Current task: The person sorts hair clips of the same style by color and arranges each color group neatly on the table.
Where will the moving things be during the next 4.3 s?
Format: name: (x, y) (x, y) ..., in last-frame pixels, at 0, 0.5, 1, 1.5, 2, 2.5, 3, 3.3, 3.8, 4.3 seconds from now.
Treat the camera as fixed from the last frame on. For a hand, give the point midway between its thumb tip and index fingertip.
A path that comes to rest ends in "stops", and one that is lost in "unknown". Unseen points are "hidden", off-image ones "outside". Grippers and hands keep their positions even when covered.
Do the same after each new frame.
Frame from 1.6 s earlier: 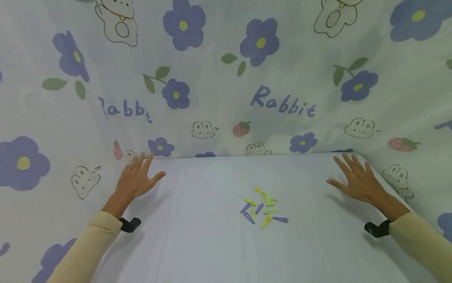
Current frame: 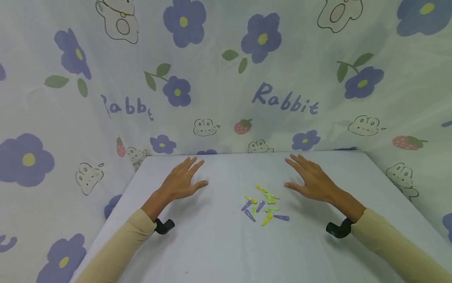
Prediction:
left hand: (200, 172) (216, 178) (228, 183) (239, 191) (250, 206) (253, 214) (253, 215) (253, 214) (255, 216) (254, 219)
right hand: (283, 174) (275, 179) (271, 186) (272, 192) (269, 198) stops

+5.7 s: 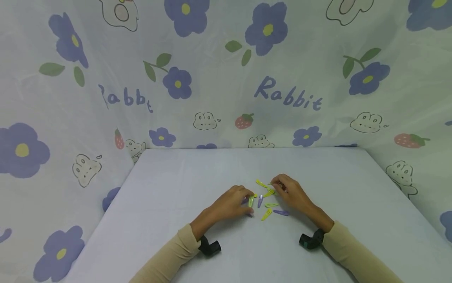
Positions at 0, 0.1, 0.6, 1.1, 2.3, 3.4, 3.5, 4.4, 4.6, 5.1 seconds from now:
light green hair clip: (251, 202) (249, 201) (231, 196) (216, 189) (197, 178) stops
light green hair clip: (272, 187) (271, 187) (270, 188) (270, 188) (236, 178) (205, 175) stops
left hand: (250, 206) (248, 205) (230, 199) (214, 192) (194, 181) stops
right hand: (270, 187) (270, 186) (268, 185) (266, 180) (231, 181) (198, 178) stops

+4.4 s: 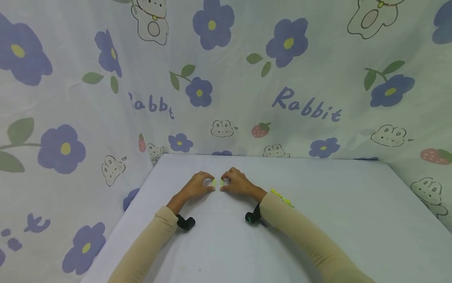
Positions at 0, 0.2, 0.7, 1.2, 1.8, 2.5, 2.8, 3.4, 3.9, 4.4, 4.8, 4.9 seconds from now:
right hand: (216, 185) (216, 184) (215, 186) (214, 186) (214, 186) (223, 178) (242, 177) (278, 189) (287, 202) (286, 204) stops

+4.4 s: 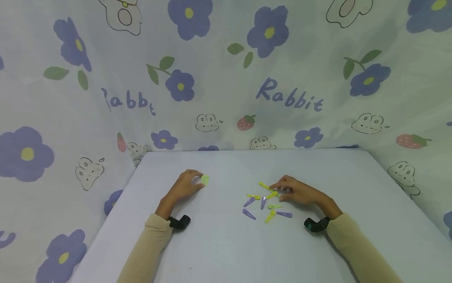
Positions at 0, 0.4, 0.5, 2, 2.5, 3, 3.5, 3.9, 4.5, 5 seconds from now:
light green hair clip: (274, 193) (274, 193) (274, 194) (278, 193) (279, 190) (278, 184) (266, 178) (253, 174) (233, 170) (216, 173)
right hand: (273, 197) (271, 197) (271, 197) (276, 196) (277, 194) (275, 188) (263, 182) (249, 177) (228, 174) (211, 177)

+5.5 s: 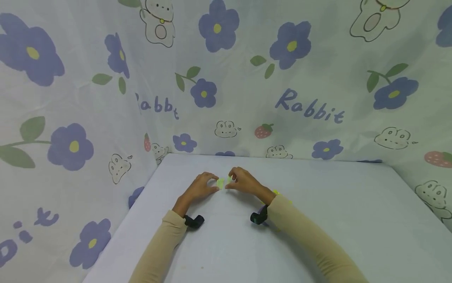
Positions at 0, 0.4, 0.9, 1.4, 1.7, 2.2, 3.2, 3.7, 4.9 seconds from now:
right hand: (223, 183) (220, 185) (219, 186) (219, 186) (219, 185) (219, 186) (225, 181) (241, 184) (286, 215)

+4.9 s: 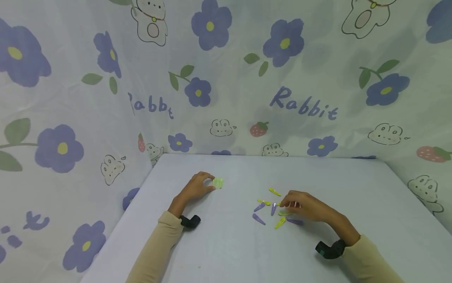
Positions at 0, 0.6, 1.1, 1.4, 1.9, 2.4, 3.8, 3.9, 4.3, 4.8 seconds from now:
light green hair clip: (284, 214) (282, 213) (283, 214) (284, 215) (286, 210) (289, 196) (277, 188) (275, 187) (264, 183) (247, 178)
right hand: (281, 212) (282, 214) (283, 217) (286, 217) (287, 214) (285, 199) (273, 194) (272, 192) (259, 187) (242, 182)

